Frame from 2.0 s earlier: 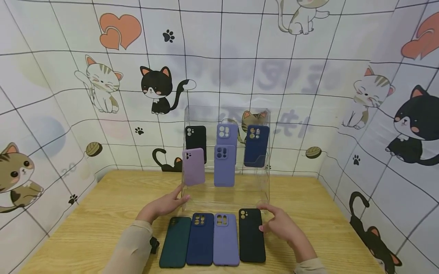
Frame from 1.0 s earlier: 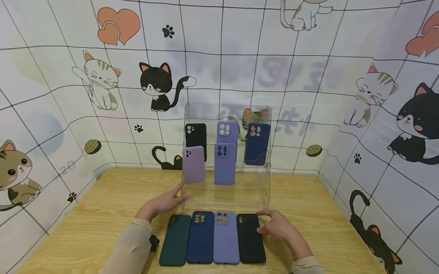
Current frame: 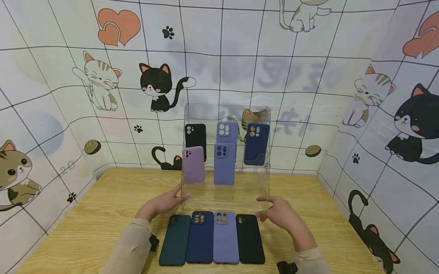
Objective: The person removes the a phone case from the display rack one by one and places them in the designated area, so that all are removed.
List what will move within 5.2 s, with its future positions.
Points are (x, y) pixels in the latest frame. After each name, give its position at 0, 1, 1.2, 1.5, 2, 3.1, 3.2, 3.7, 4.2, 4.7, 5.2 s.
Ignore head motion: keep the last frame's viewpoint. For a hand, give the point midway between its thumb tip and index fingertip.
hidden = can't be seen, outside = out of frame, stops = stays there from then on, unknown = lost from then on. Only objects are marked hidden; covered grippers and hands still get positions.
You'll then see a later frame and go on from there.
periwinkle phone case: (224, 164) (224, 164) (224, 164) (224, 164) (224, 164) (225, 165) (225, 166) (224, 166) (226, 161) (235, 156) (256, 164)
right hand: (258, 207) (249, 153) (244, 147) (237, 148) (234, 154) (235, 158) (235, 158) (235, 158) (237, 155) (247, 148) (268, 154)

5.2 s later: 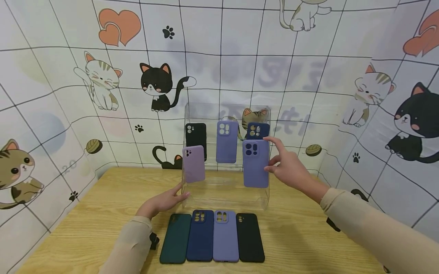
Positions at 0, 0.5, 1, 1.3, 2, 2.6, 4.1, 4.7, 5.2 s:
periwinkle phone case: (256, 164) (273, 172) (278, 191) (278, 205) (279, 233) (277, 236) (275, 239) stops
right hand: (267, 153) (284, 161) (288, 179) (288, 193) (286, 218) (283, 222) (282, 227) stops

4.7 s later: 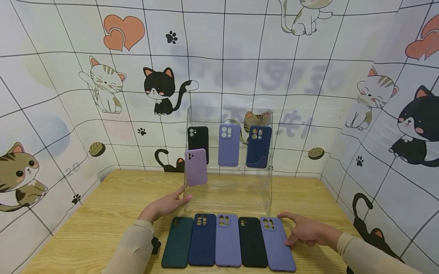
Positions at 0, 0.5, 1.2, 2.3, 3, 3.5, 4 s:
right hand: (285, 231) (285, 231) (289, 228) (223, 152) (207, 155) (206, 157) (202, 156)

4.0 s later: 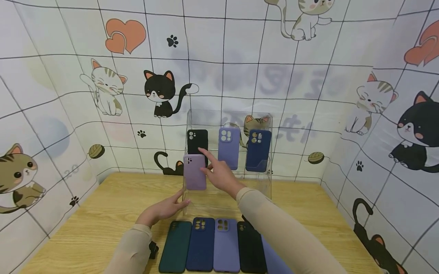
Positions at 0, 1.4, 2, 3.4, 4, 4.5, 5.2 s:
lilac pink phone case: (195, 172) (203, 161) (232, 175) (303, 237) (303, 249) (302, 252) (302, 254)
right hand: (202, 159) (210, 153) (240, 165) (305, 220) (305, 233) (304, 237) (308, 228)

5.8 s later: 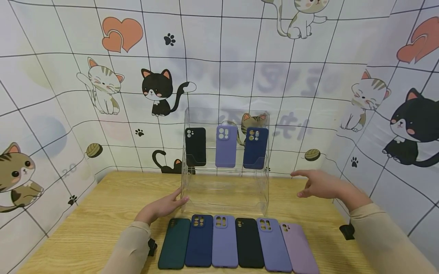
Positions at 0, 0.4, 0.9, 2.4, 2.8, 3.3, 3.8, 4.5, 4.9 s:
navy blue phone case: (256, 148) (256, 148) (256, 148) (255, 148) (255, 148) (253, 149) (253, 150) (259, 136) (281, 134)
right hand: (296, 186) (282, 159) (276, 143) (263, 136) (262, 136) (260, 135) (261, 138) (271, 124) (292, 120)

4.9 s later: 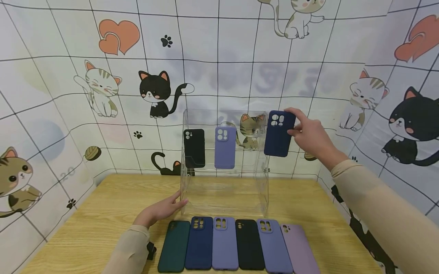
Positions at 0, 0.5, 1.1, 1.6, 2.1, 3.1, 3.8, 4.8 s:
navy blue phone case: (279, 134) (310, 155) (320, 206) (326, 241) (325, 247) (323, 247) stops
right hand: (291, 120) (320, 140) (325, 189) (326, 222) (325, 229) (325, 231) (314, 207) (265, 192)

